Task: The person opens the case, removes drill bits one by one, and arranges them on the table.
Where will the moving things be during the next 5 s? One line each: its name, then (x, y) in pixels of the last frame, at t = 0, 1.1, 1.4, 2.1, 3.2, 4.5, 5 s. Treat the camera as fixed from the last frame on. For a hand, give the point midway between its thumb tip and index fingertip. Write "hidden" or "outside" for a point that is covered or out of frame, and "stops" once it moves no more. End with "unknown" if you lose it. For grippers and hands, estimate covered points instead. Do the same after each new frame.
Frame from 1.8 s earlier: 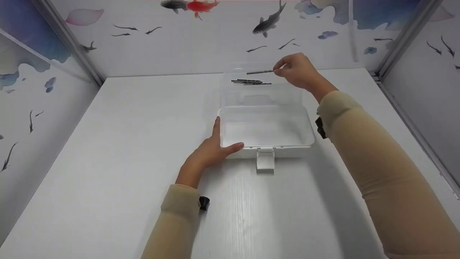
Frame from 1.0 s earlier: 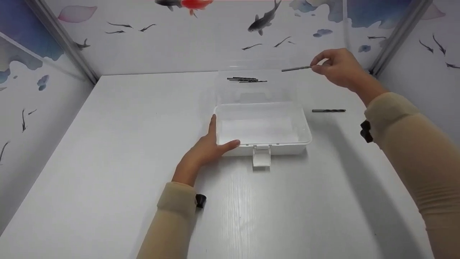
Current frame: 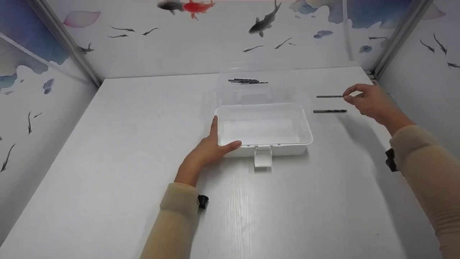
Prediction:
dark metal drill bit: (331, 96) (332, 113) (330, 114) (329, 117) (328, 117) (335, 115) (335, 115)
right hand: (345, 99) (345, 115) (342, 116) (342, 118) (341, 117) (336, 73) (311, 57)

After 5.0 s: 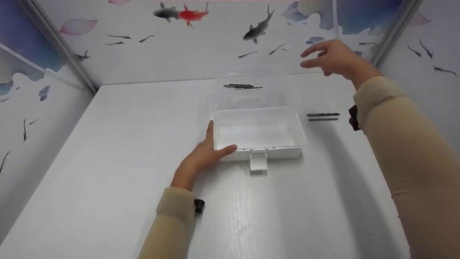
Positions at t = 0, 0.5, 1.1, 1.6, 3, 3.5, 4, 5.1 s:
gray metal drill bit: hidden hidden hidden hidden hidden (240, 86) (241, 85) (255, 71)
right hand: (303, 62) (274, 68) (257, 82) (251, 89) (251, 87) (252, 90) (254, 89) (269, 70)

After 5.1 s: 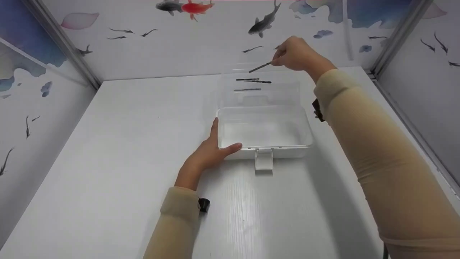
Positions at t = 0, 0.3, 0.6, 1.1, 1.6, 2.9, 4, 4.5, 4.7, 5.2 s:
gray metal drill bit: (262, 66) (275, 63) (284, 65) (292, 64) (296, 72) (319, 100) (328, 117) (330, 120) stops
right hand: (275, 65) (289, 61) (300, 62) (309, 62) (313, 70) (333, 100) (341, 117) (343, 120) stops

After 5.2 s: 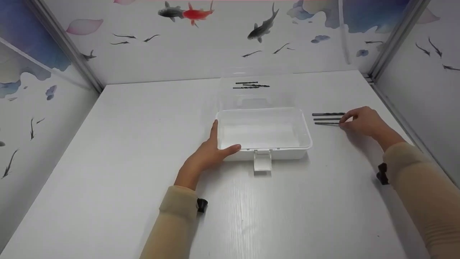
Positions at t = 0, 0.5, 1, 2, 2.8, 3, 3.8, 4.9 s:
right hand: (343, 125) (342, 126) (342, 125) (342, 124) (345, 105) (343, 91) (292, 71) (269, 88)

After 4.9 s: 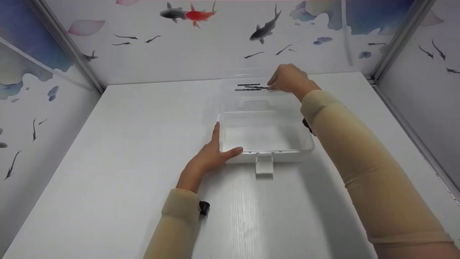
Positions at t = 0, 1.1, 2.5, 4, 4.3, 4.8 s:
black and silver twist drill bit: (258, 87) (260, 83) (288, 74) (324, 104) (329, 109) (332, 118)
right hand: (271, 90) (273, 86) (303, 76) (339, 106) (343, 112) (346, 121)

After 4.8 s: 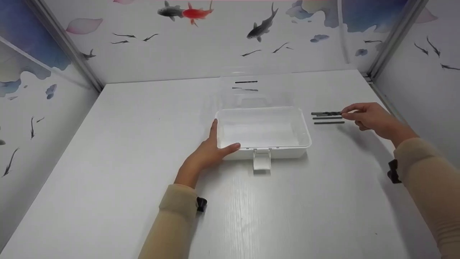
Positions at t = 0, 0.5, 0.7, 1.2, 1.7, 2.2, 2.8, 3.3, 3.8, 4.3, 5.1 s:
black and silver twist drill bit: (329, 114) (329, 124) (329, 125) (328, 129) (331, 131) (331, 131) (331, 131) stops
right hand: (343, 117) (341, 124) (341, 126) (340, 129) (340, 130) (340, 130) (340, 130) (343, 127) (353, 106) (333, 81) (276, 77)

